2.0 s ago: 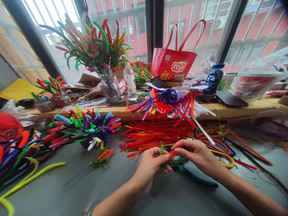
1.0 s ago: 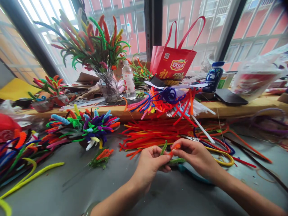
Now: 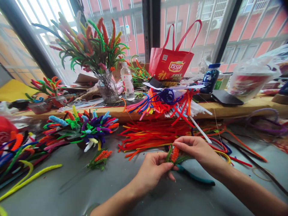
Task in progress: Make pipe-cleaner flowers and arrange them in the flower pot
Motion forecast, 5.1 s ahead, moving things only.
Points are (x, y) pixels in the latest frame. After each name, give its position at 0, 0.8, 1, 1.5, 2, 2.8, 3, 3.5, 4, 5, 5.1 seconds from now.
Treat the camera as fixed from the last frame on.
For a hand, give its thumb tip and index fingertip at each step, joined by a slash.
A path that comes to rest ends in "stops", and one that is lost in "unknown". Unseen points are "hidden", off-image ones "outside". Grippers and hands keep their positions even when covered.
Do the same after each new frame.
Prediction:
orange pipe-cleaner flower with green leaves: (174, 156) (174, 145) (173, 143) (170, 139) (175, 143) (173, 149) (173, 152) (174, 155) (176, 159) (94, 158) (94, 158)
left hand: (178, 164)/(179, 162) (174, 157)/(177, 162) (171, 153)/(174, 159) (171, 153)/(171, 157) (172, 157)/(172, 163) (175, 157)/(165, 158) (173, 157)/(165, 157) (174, 159)/(166, 157) (177, 160)/(170, 159) (72, 177)/(82, 172) (76, 176)/(84, 170)
right hand: (173, 143)/(173, 148) (175, 139)/(174, 147) (172, 142)/(174, 144) (175, 146)/(177, 153) (176, 141)/(174, 138) (170, 150)/(170, 149) (172, 151)/(170, 153) (175, 156)/(172, 160) (177, 156)/(177, 162) (163, 160)/(166, 165) (162, 160)/(166, 165)

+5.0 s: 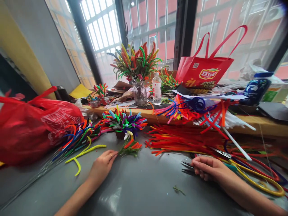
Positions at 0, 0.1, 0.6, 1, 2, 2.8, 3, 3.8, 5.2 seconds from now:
orange pipe-cleaner flower with green leaves: (129, 146) (128, 146) (130, 147) (126, 147) (141, 143) (162, 140) (164, 139) (160, 149) (140, 101)
sprig of orange pipe-cleaner flowers on wire stems: (133, 149) (133, 149) (135, 151) (131, 150) (129, 146) (148, 141) (150, 140) (153, 149) (145, 104)
left hand: (117, 155)/(120, 154) (118, 155)/(121, 154) (114, 160)/(120, 161) (112, 164)/(115, 167) (117, 178)/(120, 183) (153, 160)/(159, 166) (155, 159)/(163, 160) (151, 170)/(146, 187) (138, 130)/(135, 121)
right hand: (190, 161)/(193, 168) (190, 162)/(193, 168) (190, 162)/(194, 171) (190, 162)/(192, 169) (166, 150)/(163, 139) (166, 135)/(170, 146) (168, 135)/(171, 145) (153, 156)/(146, 141) (136, 102)/(137, 100)

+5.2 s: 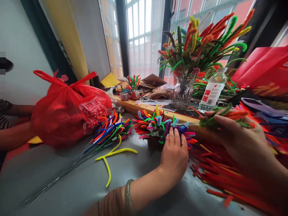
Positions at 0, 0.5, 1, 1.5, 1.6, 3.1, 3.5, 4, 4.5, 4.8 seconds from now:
orange pipe-cleaner flower with green leaves: (227, 117) (216, 126) (209, 128) (215, 130) (213, 131) (200, 134) (196, 132) (184, 130) (173, 128) (172, 129)
sprig of orange pipe-cleaner flowers on wire stems: (223, 120) (213, 129) (207, 130) (212, 132) (211, 133) (199, 136) (196, 135) (185, 134) (176, 133) (172, 132)
left hand: (186, 149)/(183, 134) (182, 150)/(182, 140) (180, 149)/(180, 139) (181, 149)/(181, 141) (181, 150)/(181, 141) (180, 150)/(181, 140) (180, 150)/(181, 141) (180, 150)/(179, 139) (178, 147)/(179, 142) (181, 151)/(180, 142)
right hand: (214, 116)/(216, 113) (202, 123)/(204, 121) (194, 125)/(196, 123) (205, 124)/(208, 124) (205, 126)/(207, 127) (190, 129)/(192, 128) (186, 128)/(188, 127) (176, 130)/(178, 131) (177, 137)/(178, 122) (178, 134)/(174, 136)

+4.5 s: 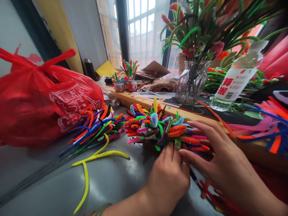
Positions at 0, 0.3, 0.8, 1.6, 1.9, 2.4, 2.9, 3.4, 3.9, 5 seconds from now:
orange pipe-cleaner flower with green leaves: (178, 131) (176, 131) (179, 131) (182, 125) (185, 125) (179, 125) (183, 124) hidden hidden hidden
sprig of orange pipe-cleaner flowers on wire stems: (181, 139) (175, 136) (174, 135) (175, 137) (180, 140) stops
left hand: (183, 160)/(184, 150) (188, 165)/(186, 150) (172, 139)/(177, 130) (162, 142)/(170, 137) (176, 126)/(175, 120) (167, 130)/(172, 132) (173, 132)/(180, 119) (170, 134)/(175, 124) (170, 113)/(171, 116) (170, 121)/(167, 120)
right hand: (183, 145)/(186, 123) (184, 140)/(178, 142) (185, 135)/(180, 137) (195, 118)/(190, 116) (195, 124)/(188, 121) (187, 120)/(182, 122) (188, 125)/(185, 124) (179, 125)/(175, 127) (193, 119)/(181, 110) (194, 124)/(186, 121)

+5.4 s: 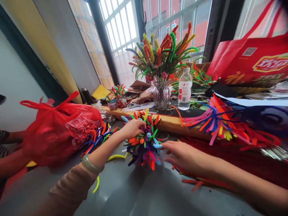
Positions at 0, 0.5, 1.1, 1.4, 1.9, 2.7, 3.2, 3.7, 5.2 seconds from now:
small pot of multicolored pipe-cleaner flowers: (142, 141) (137, 135) (153, 135) (147, 134) (144, 131) (148, 134) (144, 132) (130, 133) (140, 134)
light blue pipe-cleaner flower with brown leaves: hidden hidden hidden hidden hidden (138, 126) (130, 108) (91, 99) (162, 107)
left hand: (142, 130)/(146, 130) (133, 128)/(137, 132) (146, 129)/(146, 132) (127, 117)/(131, 116) (120, 120)/(122, 116) (138, 125)/(138, 125) (131, 110)/(131, 109) (93, 98)/(92, 100) (146, 150)/(151, 138)
right hand: (165, 157)/(157, 150) (180, 179)/(173, 180) (157, 168)/(151, 153) (154, 163)/(149, 153) (146, 156)/(144, 146) (151, 158)/(147, 151) (151, 151)/(151, 154) (138, 126)/(135, 127) (147, 119)/(148, 121)

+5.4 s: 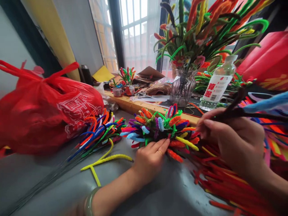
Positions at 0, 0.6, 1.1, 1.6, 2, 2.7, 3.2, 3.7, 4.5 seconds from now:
light blue pipe-cleaner flower with brown leaves: (252, 108) (198, 138) (189, 140) (174, 133) (173, 129) (157, 124) (166, 119) hidden hidden
left hand: (162, 151)/(171, 140) (163, 154)/(171, 146) (163, 154)/(171, 146) (163, 151)/(169, 143) (163, 154)/(170, 142) (165, 158)/(174, 148) (148, 140)/(154, 131) unknown
right hand: (203, 120)/(201, 124) (174, 137)/(172, 142) (174, 144)/(174, 128) (177, 136)/(173, 136) (172, 129)/(169, 128) (154, 128)/(162, 132) (183, 130)/(178, 124) outside outside

